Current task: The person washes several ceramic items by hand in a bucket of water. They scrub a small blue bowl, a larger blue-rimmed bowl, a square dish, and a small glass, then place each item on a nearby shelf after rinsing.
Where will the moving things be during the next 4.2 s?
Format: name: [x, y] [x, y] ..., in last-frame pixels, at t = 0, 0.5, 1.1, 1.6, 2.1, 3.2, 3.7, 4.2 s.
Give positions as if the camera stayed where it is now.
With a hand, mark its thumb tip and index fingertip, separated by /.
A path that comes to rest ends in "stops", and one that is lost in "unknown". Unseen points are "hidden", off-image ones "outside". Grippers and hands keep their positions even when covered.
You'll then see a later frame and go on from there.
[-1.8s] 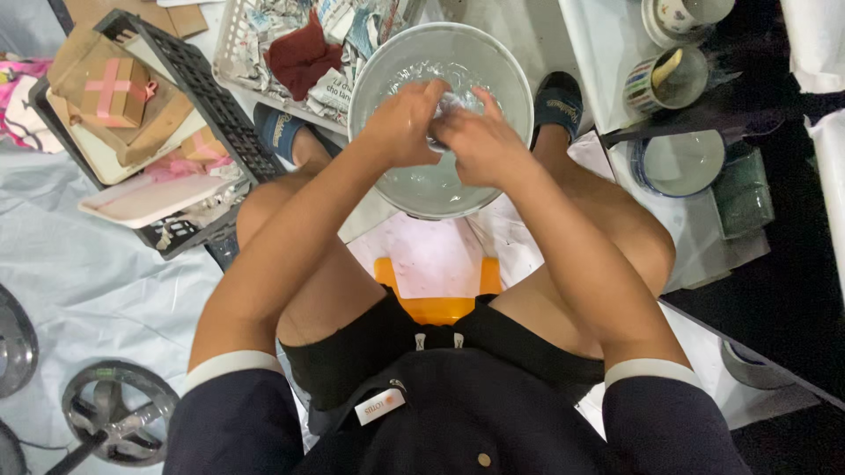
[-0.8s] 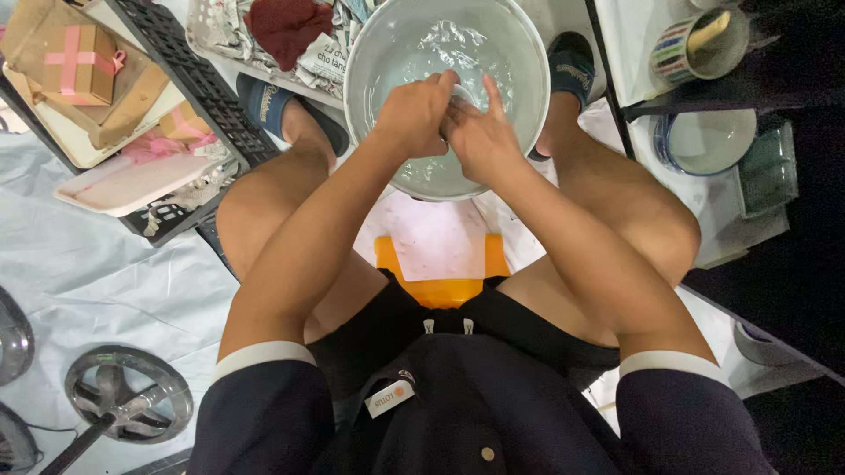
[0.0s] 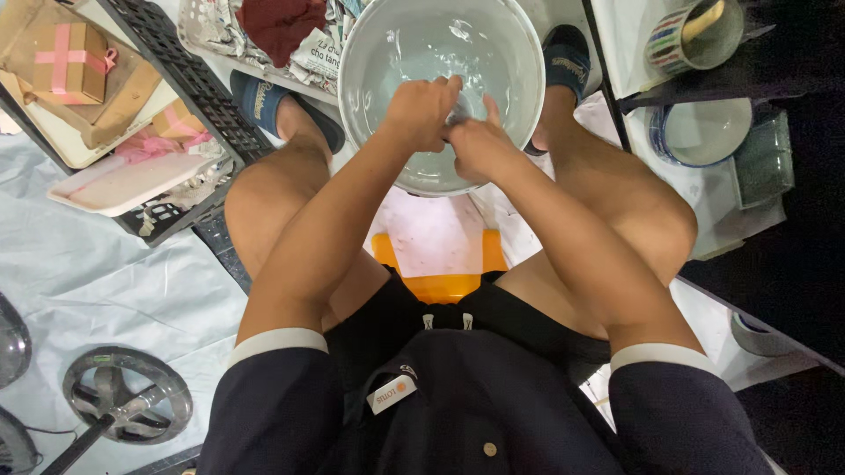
small blue ceramic cup-like bowl: [457, 108] [458, 108] [437, 94] [434, 84] [427, 72] [460, 121] [447, 95] [449, 101]
left hand: [434, 142]/[450, 88] [432, 130]/[447, 80] [428, 137]/[423, 70] [444, 127]/[425, 54] [443, 108]/[409, 49] [412, 115]/[423, 100] [443, 106]/[429, 65] [446, 69]/[432, 73]
right hand: [474, 161]/[448, 144] [468, 154]/[441, 132] [444, 130]/[439, 117] [442, 84]/[439, 100] [442, 33]/[431, 68] [467, 121]/[471, 121] [461, 70]/[447, 75] [469, 77]/[452, 72]

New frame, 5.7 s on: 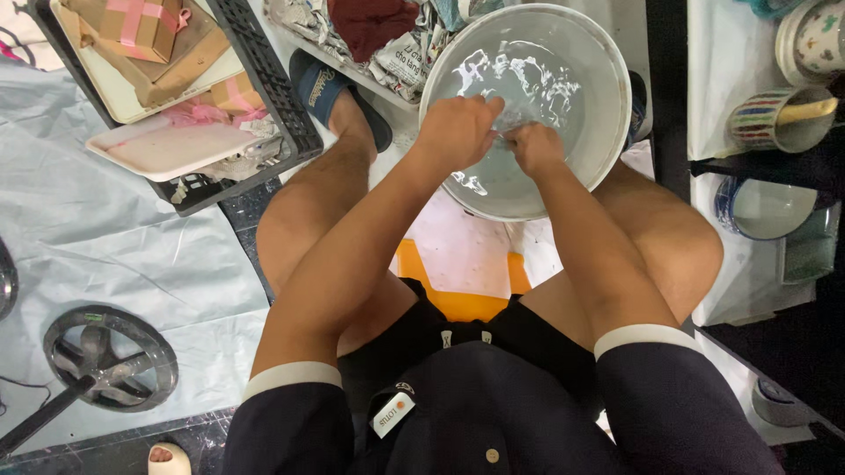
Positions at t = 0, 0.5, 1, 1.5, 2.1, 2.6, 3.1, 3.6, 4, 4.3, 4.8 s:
small blue ceramic cup-like bowl: [507, 128] [490, 118] [505, 150] [505, 148] [482, 161] [490, 147] [506, 166] [485, 162] [530, 129] [667, 242] outside
left hand: [492, 136]/[487, 115] [460, 163]/[473, 77] [482, 182]/[506, 118] [483, 178]/[501, 120] [459, 183]/[474, 120] [485, 170]/[454, 143] [494, 196]/[477, 155] [462, 186]/[473, 126] [522, 149]/[500, 110] [591, 237]/[629, 119] [694, 461]/[777, 416]
right hand: [511, 143]/[505, 139] [497, 151]/[484, 141] [499, 178]/[476, 149] [501, 184]/[476, 160] [524, 167]/[513, 142] [518, 165]/[510, 138] [552, 149]/[550, 116] [538, 144]/[538, 110] [543, 129]/[556, 87] [622, 234]/[701, 161] [738, 444]/[811, 433]

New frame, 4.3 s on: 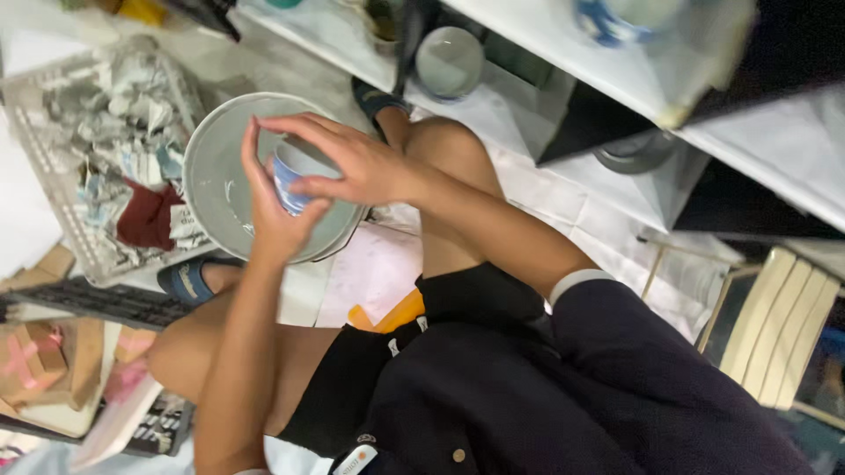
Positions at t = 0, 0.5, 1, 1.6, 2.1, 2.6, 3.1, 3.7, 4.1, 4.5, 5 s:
small blue ceramic cup-like bowl: [302, 175] [600, 206] [631, 134] [624, 135] [614, 137] [614, 137] [614, 137] [614, 137] [614, 137] hidden hidden
larger blue-rimmed patterned bowl: [448, 63] [448, 63] [448, 63] [448, 63] [448, 63] [432, 49] [413, 80] [250, 181] [264, 145] [281, 149] [305, 176]
left hand: [332, 200]/[253, 128] [556, 258]/[552, 179] [580, 292]/[596, 238] [572, 287]/[589, 240] [525, 253]/[530, 204] [453, 216]/[441, 169] [406, 198]/[396, 166] [243, 210]/[234, 180] [185, 168]/[128, 149] [205, 171]/[183, 169] [191, 175]/[178, 175]
right hand: [297, 192]/[268, 121] [571, 217]/[597, 163] [604, 133]/[662, 111] [597, 142]/[648, 118] [486, 179]/[499, 149] [428, 97]/[430, 82] [429, 133]/[432, 118] [288, 199]/[265, 132] [287, 124]/[270, 106] [307, 136]/[284, 121] [316, 163]/[311, 150]

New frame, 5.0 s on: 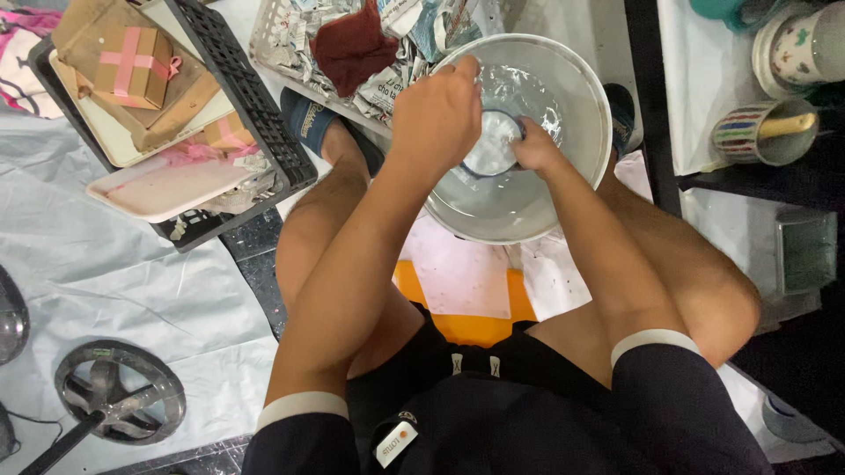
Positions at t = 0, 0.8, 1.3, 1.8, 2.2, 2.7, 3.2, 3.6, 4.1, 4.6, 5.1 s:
larger blue-rimmed patterned bowl: [491, 144] [518, 138] [494, 153] [491, 148] [492, 147] [496, 137] [501, 109] [494, 138] [478, 167] [506, 145] [486, 143]
left hand: [478, 91]/[466, 79] [493, 126]/[475, 101] [480, 150]/[464, 140] [467, 167]/[472, 114] [459, 150]/[472, 112] [479, 150]/[475, 105] [478, 159]/[472, 122] [475, 155]/[470, 133] [465, 141]/[466, 124] [482, 140]/[477, 116] [462, 142]/[467, 118]
right hand: [509, 141]/[512, 124] [541, 142]/[544, 124] [518, 154]/[528, 135] [518, 163]/[516, 134] [518, 170]/[517, 135] [536, 152]/[533, 118] [531, 130]/[531, 97] [505, 153]/[512, 131] [495, 161]/[492, 156] [540, 154]/[534, 126] [516, 143]/[513, 128]

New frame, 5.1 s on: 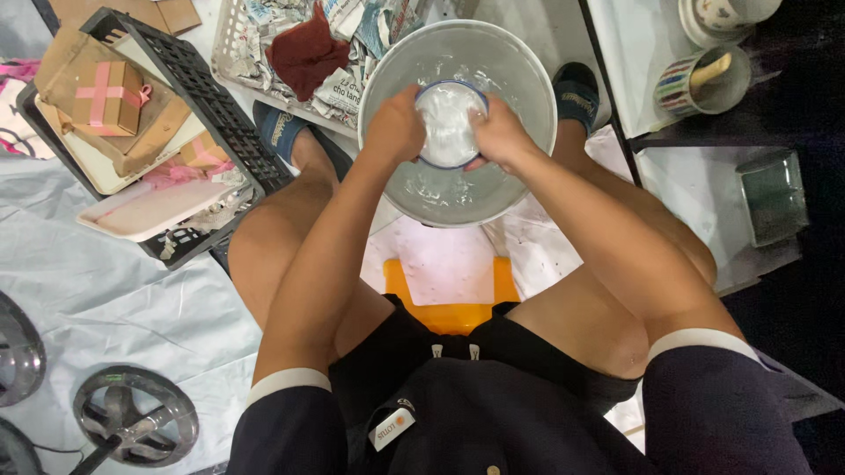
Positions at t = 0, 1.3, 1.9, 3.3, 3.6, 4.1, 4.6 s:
larger blue-rimmed patterned bowl: [450, 124] [447, 129] [449, 115] [459, 107] [463, 132] [458, 117] [465, 128]
left hand: [416, 121]/[419, 98] [423, 135]/[416, 91] [430, 123]/[419, 76] [432, 137]/[420, 113] [427, 128]/[421, 108] [432, 117]/[409, 91] [436, 127]/[432, 106]
right hand: [467, 114]/[465, 101] [464, 114]/[473, 98] [464, 100]/[466, 76] [481, 109]/[482, 89] [482, 130]/[476, 122] [488, 122]/[477, 109] [487, 131]/[480, 114]

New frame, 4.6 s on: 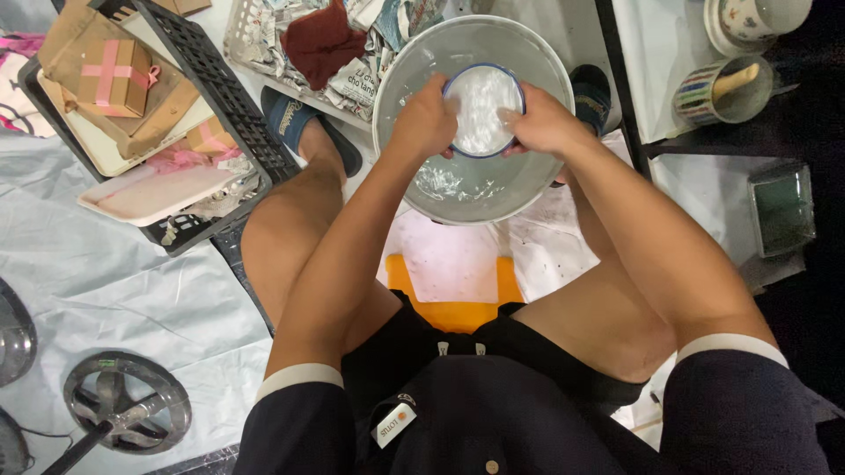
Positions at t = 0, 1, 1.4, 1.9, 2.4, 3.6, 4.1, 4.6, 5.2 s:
larger blue-rimmed patterned bowl: [483, 111] [483, 105] [482, 96] [488, 83] [472, 74] [464, 83] [470, 100] [470, 93] [469, 102]
left hand: [454, 108]/[450, 87] [448, 107]/[439, 77] [463, 110]/[438, 63] [469, 110]/[456, 51] [447, 129]/[439, 78] [444, 93]/[429, 44] [435, 106]/[438, 70] [442, 114]/[439, 70] [435, 111]/[436, 74]
right hand: [506, 114]/[499, 98] [513, 112]/[505, 95] [503, 105]/[511, 68] [507, 87]/[509, 53] [503, 72]/[483, 45] [487, 95]/[478, 81] [500, 104]/[501, 81] [504, 95]/[502, 80] [495, 120]/[498, 84]

